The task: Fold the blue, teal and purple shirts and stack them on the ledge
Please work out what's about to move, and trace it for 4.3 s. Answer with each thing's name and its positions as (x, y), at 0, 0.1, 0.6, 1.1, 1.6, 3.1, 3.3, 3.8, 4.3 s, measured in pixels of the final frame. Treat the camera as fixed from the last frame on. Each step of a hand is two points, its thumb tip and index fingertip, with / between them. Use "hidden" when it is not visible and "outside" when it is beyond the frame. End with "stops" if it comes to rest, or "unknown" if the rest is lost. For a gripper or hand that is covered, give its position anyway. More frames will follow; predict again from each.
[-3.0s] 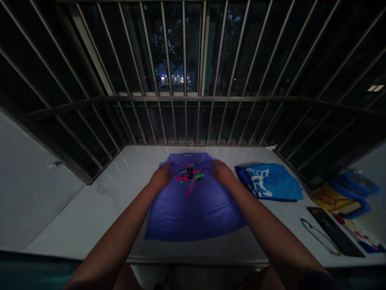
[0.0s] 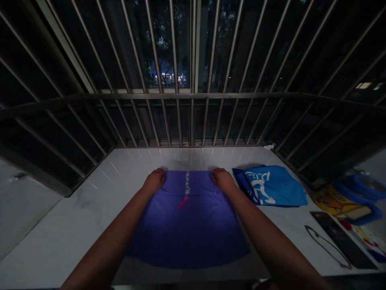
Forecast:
purple T-shirt: (188, 216) (188, 217) (188, 211) (188, 218) (188, 228) (191, 221) (189, 205) (189, 225) (193, 223)
left hand: (163, 179)/(167, 176) (164, 179)/(167, 172) (156, 179)/(159, 178) (151, 224)/(157, 212) (152, 215)/(158, 206) (153, 215)/(154, 212) (142, 215)/(149, 210) (145, 227)/(146, 217) (148, 218)/(145, 220)

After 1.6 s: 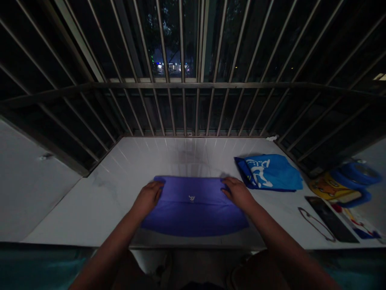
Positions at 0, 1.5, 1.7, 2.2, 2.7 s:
purple T-shirt: (192, 205) (195, 199) (194, 186) (193, 203) (197, 200)
left hand: (160, 193)/(166, 187) (162, 193)/(162, 191) (152, 192)/(159, 189) (155, 203)/(155, 195) (158, 194)/(155, 197)
right hand: (223, 192)/(221, 184) (226, 190)/(224, 187) (236, 192)/(230, 189) (233, 206)/(228, 195) (237, 203)/(238, 205)

